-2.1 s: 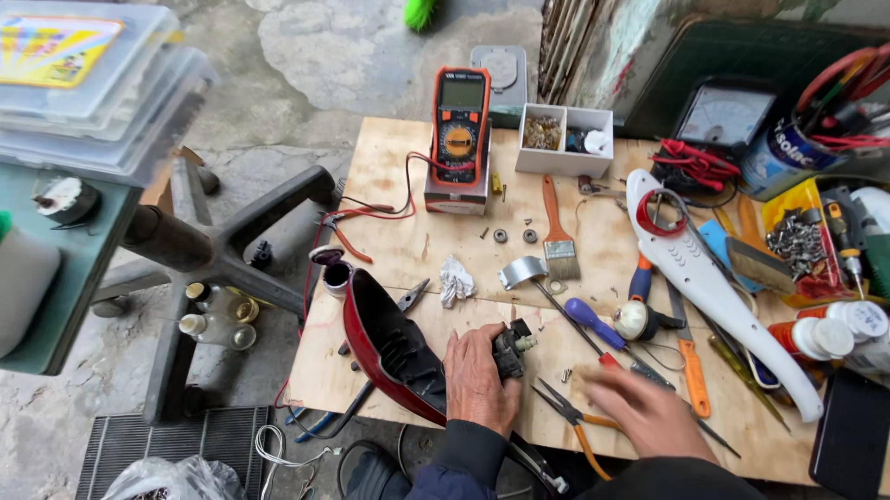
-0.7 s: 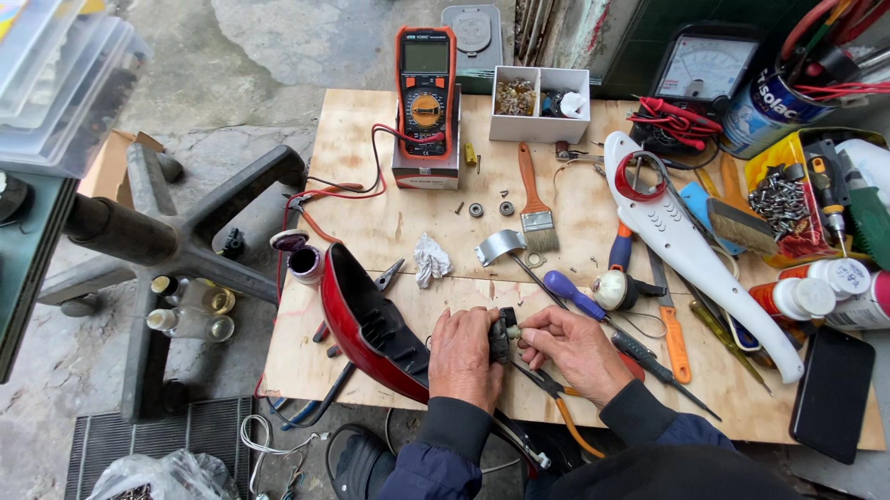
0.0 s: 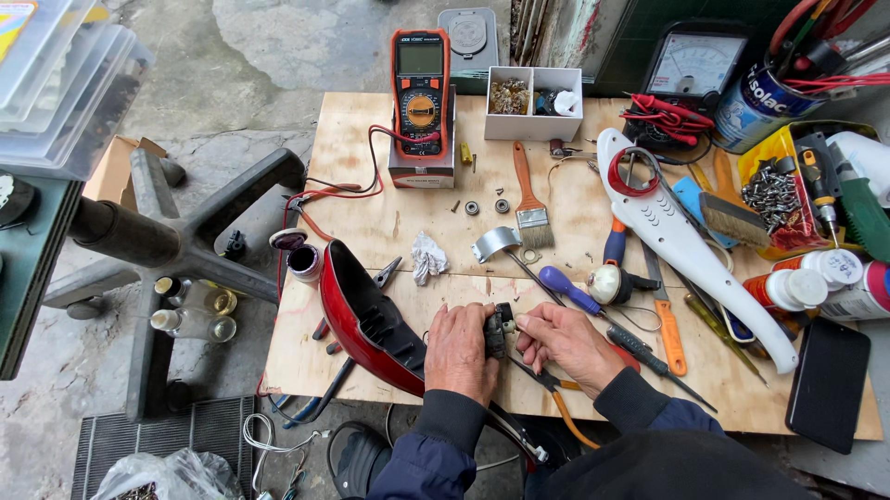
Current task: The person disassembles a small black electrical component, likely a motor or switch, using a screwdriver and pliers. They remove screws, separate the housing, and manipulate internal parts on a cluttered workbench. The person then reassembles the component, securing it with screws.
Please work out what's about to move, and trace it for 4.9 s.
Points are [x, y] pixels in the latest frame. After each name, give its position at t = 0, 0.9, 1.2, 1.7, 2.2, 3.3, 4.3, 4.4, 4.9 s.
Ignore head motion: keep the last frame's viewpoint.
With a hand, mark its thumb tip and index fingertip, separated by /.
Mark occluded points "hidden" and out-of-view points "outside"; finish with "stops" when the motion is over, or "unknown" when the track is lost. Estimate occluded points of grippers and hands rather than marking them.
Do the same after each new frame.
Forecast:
right hand: [519, 319]/[522, 333] [516, 316]/[520, 330] [510, 329]/[503, 319] [510, 314]/[502, 324] [508, 310]/[508, 334] [511, 326]/[505, 318] [512, 328]/[505, 314] stops

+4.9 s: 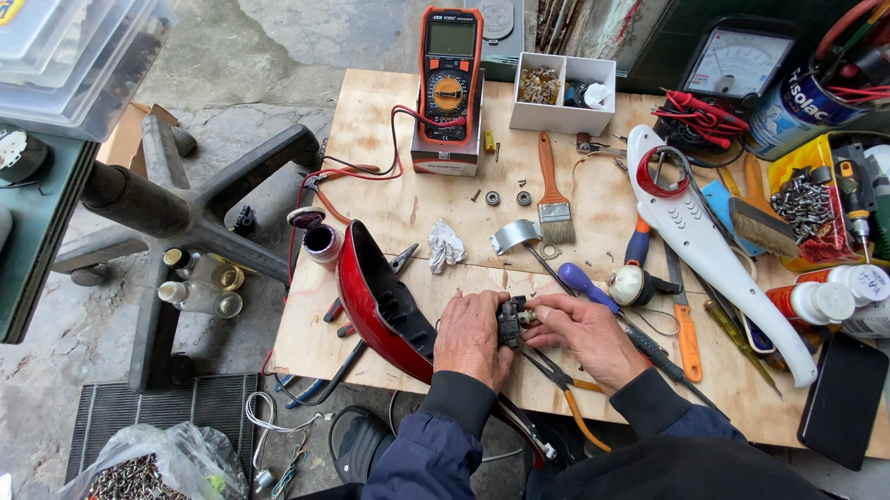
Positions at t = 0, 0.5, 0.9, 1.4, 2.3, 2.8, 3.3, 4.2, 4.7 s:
small black electric motor: [509, 322] [508, 323] [508, 322] [508, 322] [508, 322] [508, 322] [507, 319] [483, 296] [490, 299]
left hand: [501, 350]/[503, 301] [501, 350]/[503, 301] [500, 350]/[503, 302] [500, 351]/[503, 301] [500, 349]/[503, 301] [501, 350]/[503, 301] [502, 348]/[503, 299] [487, 323]/[472, 262] [503, 317]/[491, 276]
right hand: [539, 310]/[526, 304] [536, 314]/[531, 316] [534, 314]/[532, 318] [534, 313]/[532, 320] [533, 308]/[531, 336] [533, 304]/[534, 337] [529, 313]/[528, 338] [583, 280]/[579, 266] [613, 255]/[603, 237]

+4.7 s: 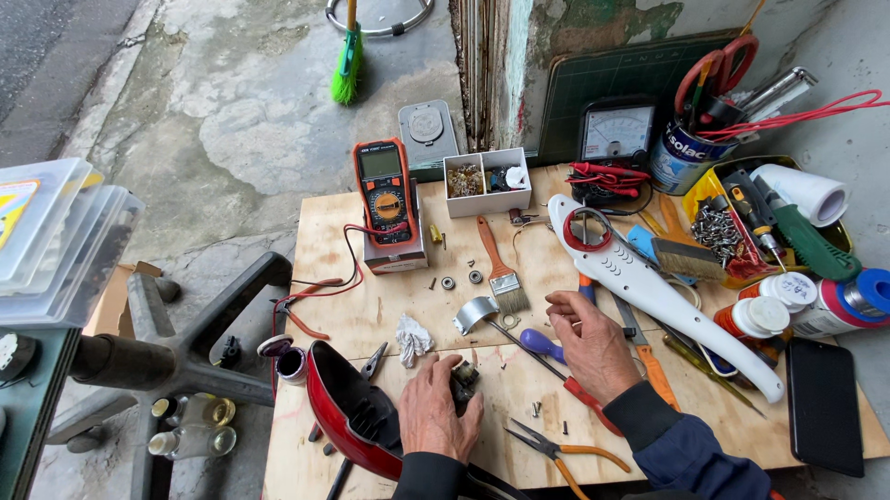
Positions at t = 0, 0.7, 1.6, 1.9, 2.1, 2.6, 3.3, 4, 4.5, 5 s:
small black electric motor: [462, 382] [460, 383] [434, 400] stops
black and cream massager head: [589, 336] [589, 336] [589, 336] [589, 336] [589, 336] [588, 337] [574, 327] [539, 351] stops
left hand: [478, 397]/[458, 360] [472, 397]/[459, 367] [390, 361]/[385, 328] [362, 410]/[361, 385] [354, 421]/[368, 412] [349, 422]/[374, 408] [520, 417]/[522, 397] [531, 412]/[528, 391] [529, 409]/[531, 397] [530, 410]/[528, 400]
right hand: [557, 318]/[545, 302] [479, 299]/[474, 287] [636, 399]/[628, 377] [618, 368]/[623, 335] [628, 355]/[613, 313] [616, 336]/[602, 317] [580, 358]/[569, 348] [544, 386]/[541, 372] stops

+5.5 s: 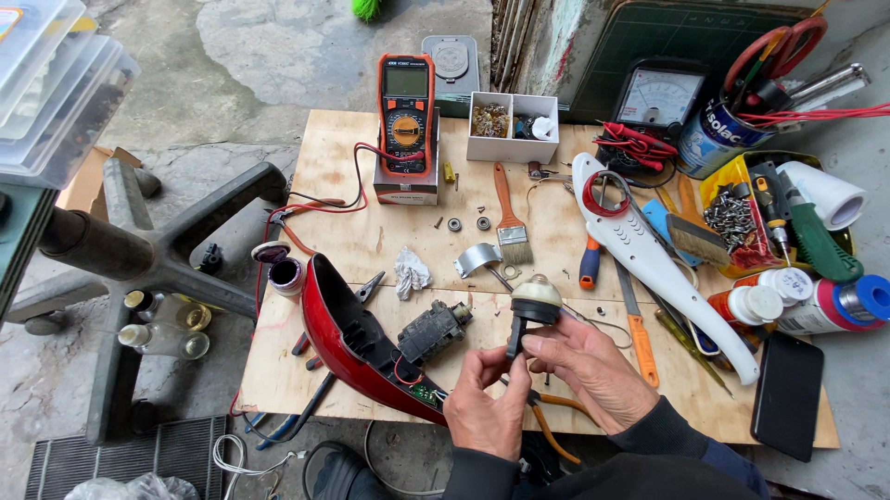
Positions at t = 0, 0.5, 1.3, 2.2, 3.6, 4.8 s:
small black electric motor: [430, 332] [430, 332] [451, 312] [447, 321] [468, 329] [470, 331]
black and cream massager head: [534, 306] [533, 325] outside [586, 351] [534, 335] [532, 339]
left hand: [522, 360]/[511, 360] [493, 360]/[493, 349] [460, 337]/[435, 307] [454, 316]/[449, 287] [479, 358]/[464, 306] [481, 358]/[468, 306]
right hand: [528, 341]/[513, 318] [534, 335]/[519, 325] outside/[888, 234] [620, 330]/[568, 311] [526, 323]/[512, 299] [515, 315]/[505, 302]

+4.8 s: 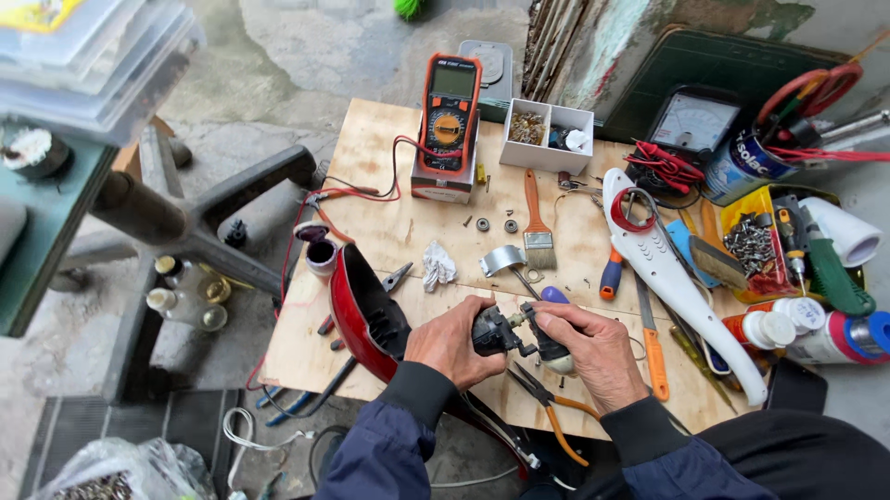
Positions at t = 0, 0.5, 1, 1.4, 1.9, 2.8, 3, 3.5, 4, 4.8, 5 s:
black and cream massager head: [553, 344] [558, 346] [559, 355] [557, 355] [565, 364] [564, 366] [562, 366] [564, 357] [566, 359] [551, 352] [554, 351]
left hand: [501, 357]/[491, 307] [514, 366]/[497, 310] [506, 366]/[497, 311] [504, 368]/[498, 313] [503, 373]/[490, 336] [502, 374]/[490, 328] [503, 369]/[492, 325] [507, 357]/[501, 310] stops
right hand: [540, 320]/[530, 306] [543, 318]/[538, 311] [540, 324]/[533, 307] [542, 322]/[533, 310] [540, 324]/[536, 326] [537, 325]/[534, 326] [538, 322]/[534, 321] [583, 293]/[540, 307] [584, 297]/[540, 308] [524, 341]/[523, 303] [525, 338]/[522, 305]

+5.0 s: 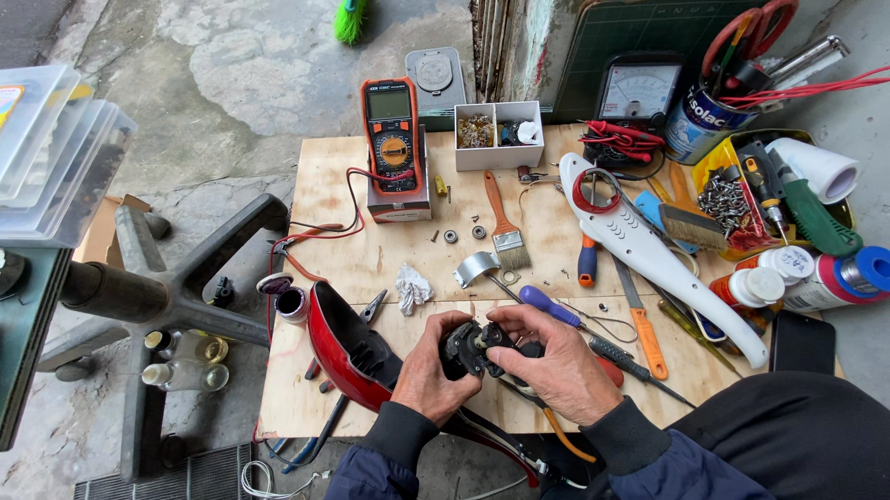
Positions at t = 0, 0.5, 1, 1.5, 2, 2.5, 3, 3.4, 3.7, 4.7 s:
black and cream massager head: [526, 358] [525, 363] [542, 358] [533, 366] [526, 370] [519, 374] [509, 368] stops
right hand: [493, 351]/[487, 317] [496, 346]/[491, 314] [526, 318]/[505, 307] [519, 328]/[507, 312] [507, 330]/[493, 317] [504, 328]/[492, 320] [503, 331]/[486, 313] [513, 331]/[506, 315] [506, 334]/[505, 314] [505, 335]/[502, 318]

